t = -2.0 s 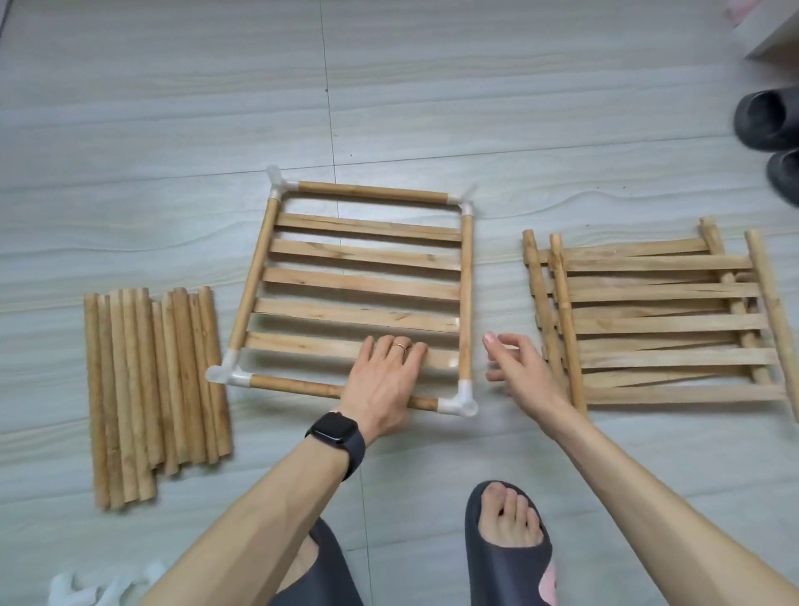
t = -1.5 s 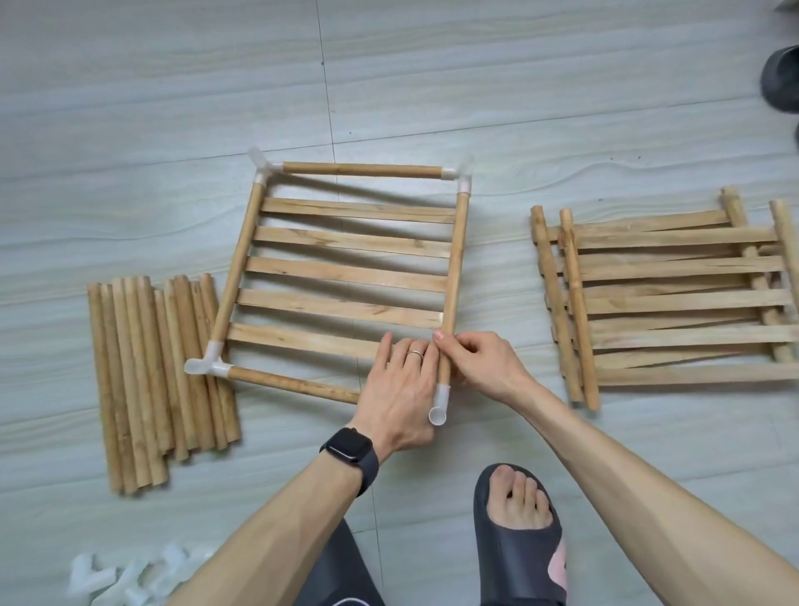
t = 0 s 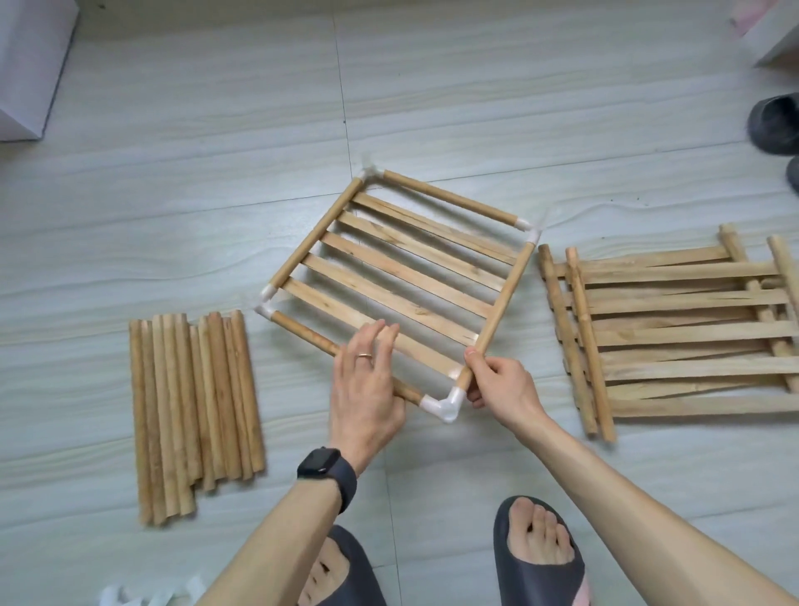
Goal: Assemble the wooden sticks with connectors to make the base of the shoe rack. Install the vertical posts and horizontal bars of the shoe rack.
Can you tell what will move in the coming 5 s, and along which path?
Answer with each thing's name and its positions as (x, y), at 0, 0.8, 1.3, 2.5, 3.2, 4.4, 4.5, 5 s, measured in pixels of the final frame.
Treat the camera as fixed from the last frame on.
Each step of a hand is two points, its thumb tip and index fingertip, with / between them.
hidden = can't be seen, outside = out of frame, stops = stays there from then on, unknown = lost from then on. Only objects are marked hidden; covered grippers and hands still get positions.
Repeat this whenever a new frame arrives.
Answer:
slatted wooden shelf frame with corner connectors: (402, 277) (379, 279) (382, 275) (405, 276) (398, 288) (411, 368) stops
round wooden stick: (225, 395) (225, 395) (225, 395) (225, 395) (225, 395) (222, 383) (232, 360) (347, 243)
left hand: (389, 390)/(391, 328) (360, 353)/(397, 360) (369, 358)/(398, 360) (324, 388)/(312, 322) (339, 396)/(316, 347) (224, 399)/(210, 399) (230, 385)/(219, 377) (343, 359)/(307, 306)
right hand: (467, 347)/(464, 388) (434, 349)/(426, 374) (428, 346)/(415, 370) (329, 396)/(335, 336) (367, 398)/(376, 344) (372, 413)/(367, 359) (369, 419)/(366, 372) (325, 212)/(343, 233)

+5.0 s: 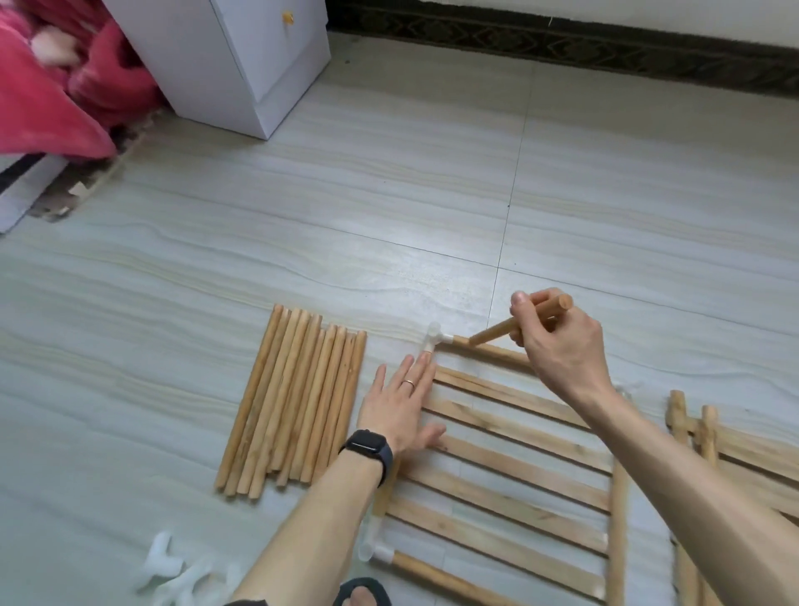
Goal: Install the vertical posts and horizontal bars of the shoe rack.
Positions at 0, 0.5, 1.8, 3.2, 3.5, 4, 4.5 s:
round wooden stick: (516, 324) (470, 299) (434, 297) (414, 243) stops
round wooden stick: hidden hidden hidden (383, 427) (525, 446) (730, 386) (711, 337)
left hand: (447, 419)/(432, 356) (453, 442)/(425, 374) (458, 440)/(424, 373) (389, 431)/(373, 432) (492, 462)/(481, 450) (515, 492)/(500, 390) (515, 494)/(502, 391)
right hand: (517, 293)/(516, 314) (469, 265)/(469, 289) (424, 264)/(436, 280) (465, 489)/(488, 444) (531, 412)/(515, 433) (749, 356)/(712, 393) (712, 315)/(705, 352)

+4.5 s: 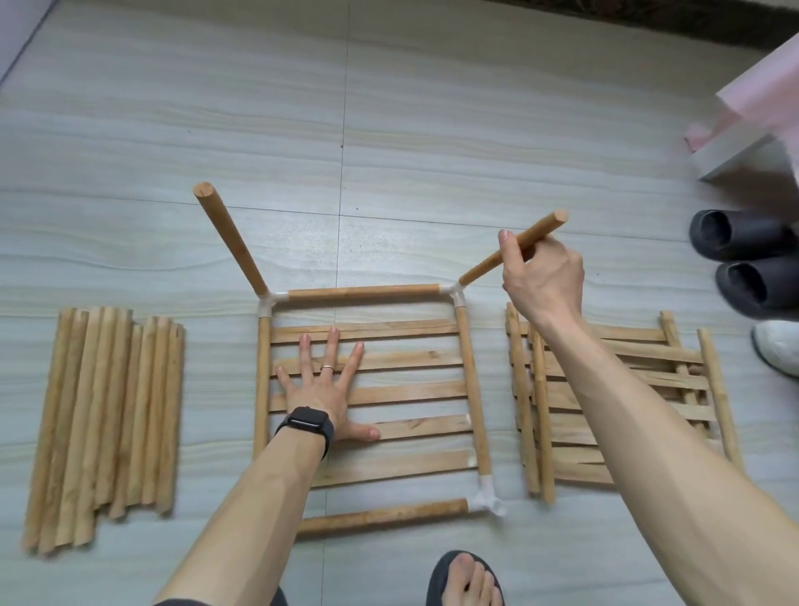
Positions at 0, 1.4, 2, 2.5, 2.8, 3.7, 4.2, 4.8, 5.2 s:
slatted wooden shelf frame with corner connectors: (371, 395) (371, 395) (371, 395) (371, 395) (371, 395) (371, 395) (351, 346) (350, 343) (362, 354)
round wooden stick: (512, 250) (459, 174) stops
round wooden stick: hidden hidden (344, 389) (570, 454) (591, 460) (571, 451) (547, 459) (538, 458) (521, 445)
left hand: (382, 437)/(358, 343) (175, 422)/(149, 418) (312, 426)/(309, 409) (389, 447)/(368, 389) (392, 448)/(369, 391) (390, 447)/(370, 387) (461, 428)/(473, 407) (464, 426)/(476, 413) (377, 442)/(400, 424)
right hand: (510, 229)/(512, 264) (323, 404)/(328, 343) (352, 360)/(356, 385) (600, 438)/(568, 465) (616, 444)/(585, 463) (572, 436)/(569, 446) (537, 445)/(536, 451) (527, 440)/(533, 453) (515, 483)/(515, 468)

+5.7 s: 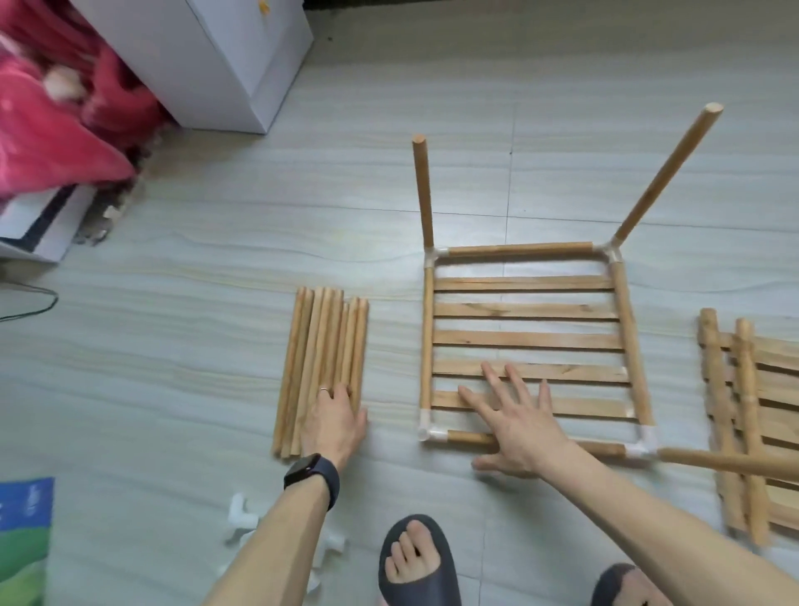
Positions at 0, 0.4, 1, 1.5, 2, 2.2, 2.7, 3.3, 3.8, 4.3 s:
slatted wooden shelf frame with corner connectors: (529, 340) (529, 340) (529, 340) (529, 340) (509, 308) (509, 307) (510, 307) (524, 322) (522, 334) (522, 334)
round wooden stick: (346, 365) (403, 363) (538, 403) (546, 434) (538, 449) (524, 445) (410, 416) stops
left hand: (362, 400)/(346, 392) (391, 394)/(384, 397) (436, 436)/(450, 405) (435, 441)/(453, 424) (487, 441)/(486, 421) (490, 429)/(491, 418) (496, 444)/(489, 421) (425, 405)/(424, 390) (372, 449)/(364, 428) (336, 519)/(323, 514)
right hand: (469, 455)/(461, 381) (481, 447)/(472, 378) (505, 391)/(509, 413) (507, 418)/(520, 438) (500, 438)/(517, 444) (487, 434)/(509, 438) (548, 439)/(548, 409) (544, 448)/(520, 427) (491, 434)/(488, 399) (494, 447)/(440, 407)

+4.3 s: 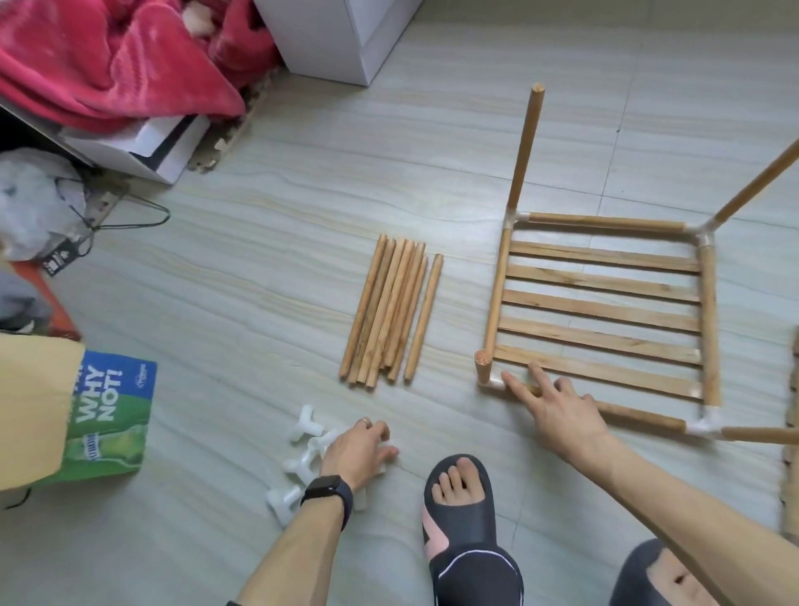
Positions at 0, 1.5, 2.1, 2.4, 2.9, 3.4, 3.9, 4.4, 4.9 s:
white plastic connector: hidden (510, 309) (491, 317) (494, 330) (492, 340) (487, 329) (487, 337) (501, 337) (492, 340)
left hand: (393, 443)/(381, 438) (495, 278)/(501, 314) (477, 301)/(480, 299) (493, 382)/(484, 349) (499, 378)/(483, 345) (488, 359)/(475, 346) (495, 369)/(478, 347) (492, 338)/(501, 355) (398, 359)/(399, 365)
right hand: (552, 412)/(506, 365) (523, 334)/(517, 287) (503, 348)/(508, 319) (511, 361)/(510, 329) (509, 376)/(505, 339) (481, 377)/(474, 368) (483, 376)/(476, 371) (483, 374)/(487, 372) (500, 404)/(504, 361)

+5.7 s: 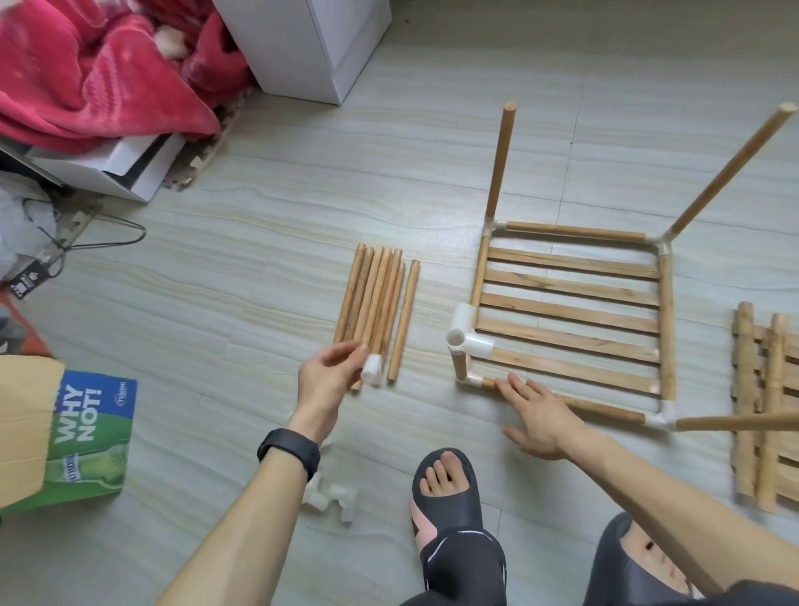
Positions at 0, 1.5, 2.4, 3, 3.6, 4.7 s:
white plastic connector: (370, 369) (541, 39) (532, 53) (532, 65) (517, 81) (517, 81)
left hand: (368, 350)/(361, 347) (522, 117)/(521, 70) (520, 114)/(516, 92) (513, 119)/(519, 100) (468, 167)/(467, 144) (429, 407)/(424, 400)
right hand: (504, 424)/(503, 374) (542, 86)/(541, 82) (511, 169)/(510, 153) (500, 170)/(503, 172) (515, 293)/(524, 264) (518, 411)/(499, 359)

